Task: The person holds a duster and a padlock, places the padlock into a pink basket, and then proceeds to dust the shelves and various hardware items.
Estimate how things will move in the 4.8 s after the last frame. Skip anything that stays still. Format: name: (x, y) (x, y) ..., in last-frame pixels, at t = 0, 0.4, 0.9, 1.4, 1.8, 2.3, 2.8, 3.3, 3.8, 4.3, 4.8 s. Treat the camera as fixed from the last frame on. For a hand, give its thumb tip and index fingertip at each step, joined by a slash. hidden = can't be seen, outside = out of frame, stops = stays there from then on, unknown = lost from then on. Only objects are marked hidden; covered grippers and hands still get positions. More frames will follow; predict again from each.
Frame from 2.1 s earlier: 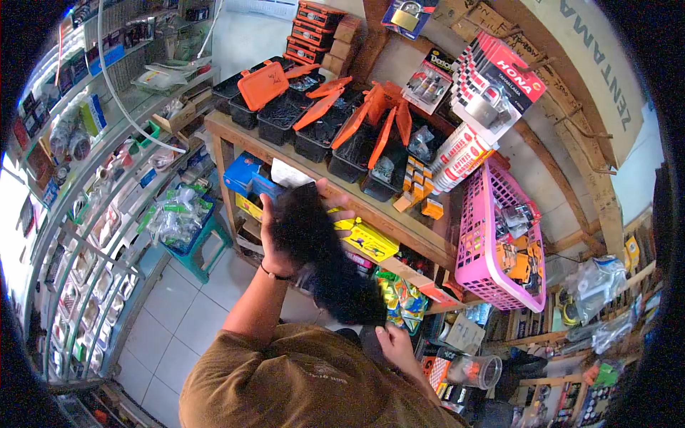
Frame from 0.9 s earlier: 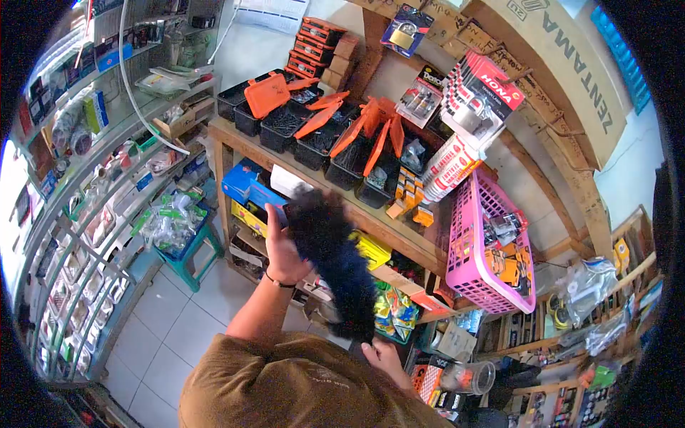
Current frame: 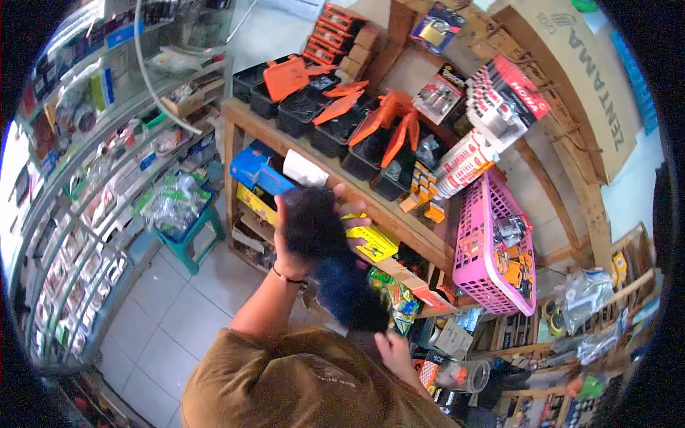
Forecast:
black feather duster with pink handle: (336, 270) (336, 261) (334, 262) (342, 256) (343, 260) (348, 251) (329, 262) (318, 272) (314, 277) (321, 276) (333, 271)
padlock in dark blister pack: hidden hidden hidden (303, 220) (306, 216) (303, 216) (308, 214) (313, 212) (315, 212) (315, 213) hidden
left hand: (276, 196)/(346, 187) (268, 196)/(326, 180) (271, 190)/(323, 179) (275, 191)/(328, 177) (273, 193)/(332, 183) (270, 191)/(324, 178) (274, 198)/(328, 188) (283, 190)/(333, 187) (281, 194)/(334, 187) (288, 193)/(333, 187) (301, 190)/(344, 185)
right hand: (371, 340)/(383, 346) (368, 337)/(379, 345) (365, 334)/(375, 338) (370, 332)/(381, 338) (373, 329)/(384, 337) (370, 327)/(378, 334) (371, 331)/(378, 341) (367, 333)/(375, 342) (365, 339)/(368, 347) (362, 341)/(368, 350) (367, 341)/(374, 351)

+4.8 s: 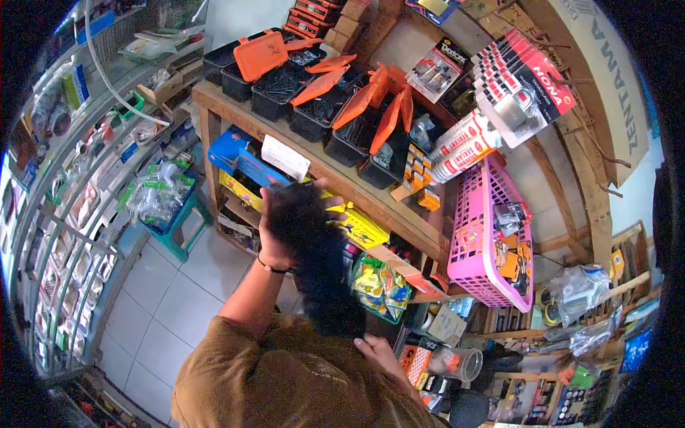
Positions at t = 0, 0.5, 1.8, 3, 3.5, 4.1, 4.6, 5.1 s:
black feather duster with pink handle: (319, 265) (341, 251) (322, 270) (340, 258) (339, 257) (313, 278) (307, 281) (326, 270)
left hand: (273, 188)/(325, 178) (279, 180)/(344, 176) (275, 189)/(340, 184) (284, 186)/(341, 183) (279, 186)/(337, 183) (277, 193)/(337, 192) (280, 195)/(334, 188) (284, 196)/(335, 192)

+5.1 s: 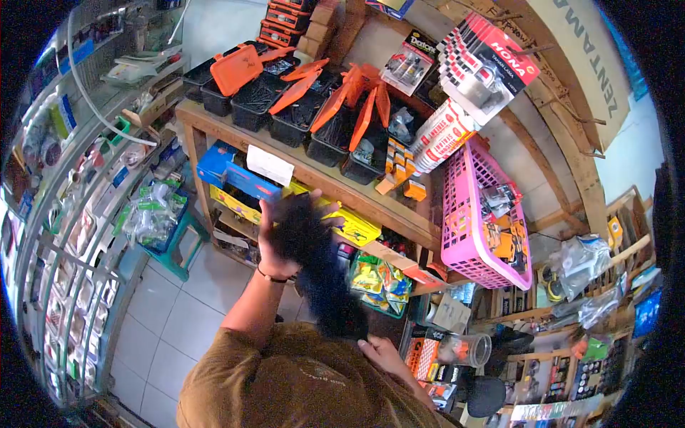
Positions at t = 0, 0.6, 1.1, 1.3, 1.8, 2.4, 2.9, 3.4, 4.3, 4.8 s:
black feather duster with pink handle: (321, 270) (310, 282) (315, 283) (331, 272) (337, 267) (331, 274) (331, 282) (339, 271) (364, 266) (330, 280)
padlock in dark blister pack: (293, 214) (296, 222) (296, 219) hidden hidden hidden (323, 214) (327, 220) (336, 230) (332, 220)
left hand: (270, 200)/(318, 191) (266, 209)/(314, 197) (261, 204)/(319, 199) (264, 202)/(315, 188) (260, 199)/(312, 190) (272, 201)/(324, 195) (292, 198)/(350, 194) (306, 197)/(351, 193) (311, 198)/(350, 198) (305, 204)/(355, 205)

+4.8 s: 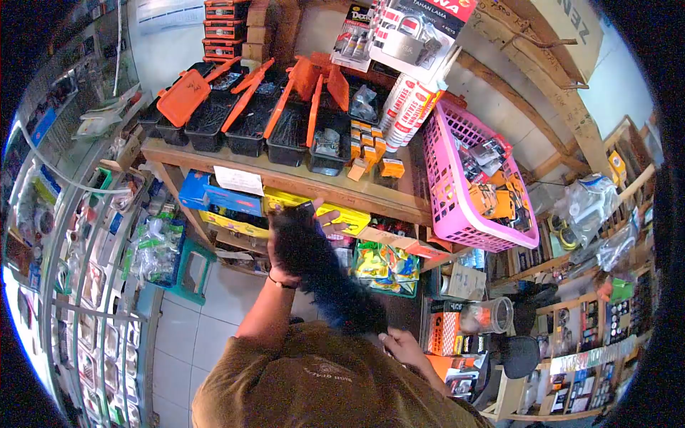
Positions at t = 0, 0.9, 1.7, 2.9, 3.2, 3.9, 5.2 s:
black feather duster with pink handle: (325, 278) (343, 263) (342, 259) (345, 277) (336, 285) (369, 259) (388, 268)
padlock in dark blister pack: (301, 223) (301, 239) (321, 238) (346, 231) (352, 230) (352, 247) (378, 253)
left hand: (270, 214)/(322, 201) (273, 214)/(315, 201) (291, 213)/(337, 199) (313, 223)/(349, 205) (309, 215)/(353, 198) (322, 208)/(370, 201) (351, 211)/(396, 207)
right hand: (381, 336)/(386, 343) (381, 336)/(384, 341) (391, 329)/(391, 333) (407, 331)/(408, 338) (401, 336)/(402, 342) (407, 336)/(407, 342) (415, 343)/(415, 355)

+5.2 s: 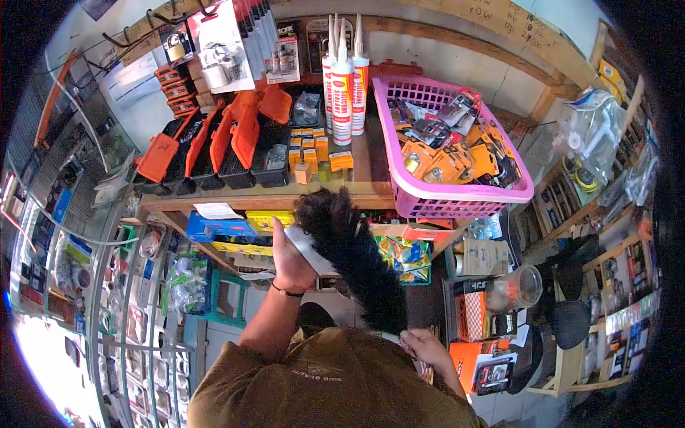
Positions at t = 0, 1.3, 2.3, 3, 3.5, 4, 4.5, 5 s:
black feather duster with pink handle: (359, 260) (318, 287) (316, 279) (332, 256) (326, 244) (334, 242) stops
padlock in dark blister pack: (310, 248) (307, 239) (303, 227) (287, 245) (271, 239) stops
left hand: (272, 216)/(320, 200) (265, 224)/(307, 211) (263, 212)/(308, 205) (251, 211)/(297, 195) (230, 210)/(278, 190) (226, 209)/(283, 188) (225, 207)/(283, 182) (235, 205)/(292, 184)
right hand: (400, 335)/(405, 348) (391, 338)/(396, 346) (383, 335)/(392, 344) (385, 323)/(395, 335) (383, 310)/(387, 324) (386, 314)/(388, 326) (386, 309)/(393, 323) (394, 306)/(397, 321)

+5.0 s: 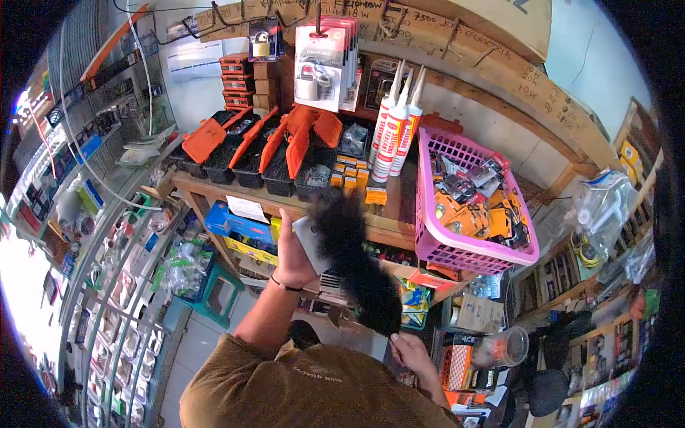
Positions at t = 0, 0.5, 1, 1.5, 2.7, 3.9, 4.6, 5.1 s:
black feather duster with pink handle: (355, 263) (354, 272) (342, 275) (329, 271) (349, 157) (340, 148) hidden hidden
padlock in dark blister pack: (312, 243) (311, 243) hidden hidden (251, 264) (218, 172) (215, 14) (237, 34)
left hand: (285, 207)/(341, 204) (287, 208)/(337, 203) (300, 207)/(343, 208) (271, 209)/(323, 206) (235, 239)/(260, 238) (241, 170)/(206, 148) (238, 2)/(190, 1) (257, 32)/(215, 30)
right hand: (394, 336)/(392, 351) (393, 342)/(394, 358) (389, 344)/(391, 360) (378, 340)/(380, 354) (347, 199)/(345, 207) (343, 205)/(358, 175) (206, 166)/(185, 113) (250, 174)/(232, 128)

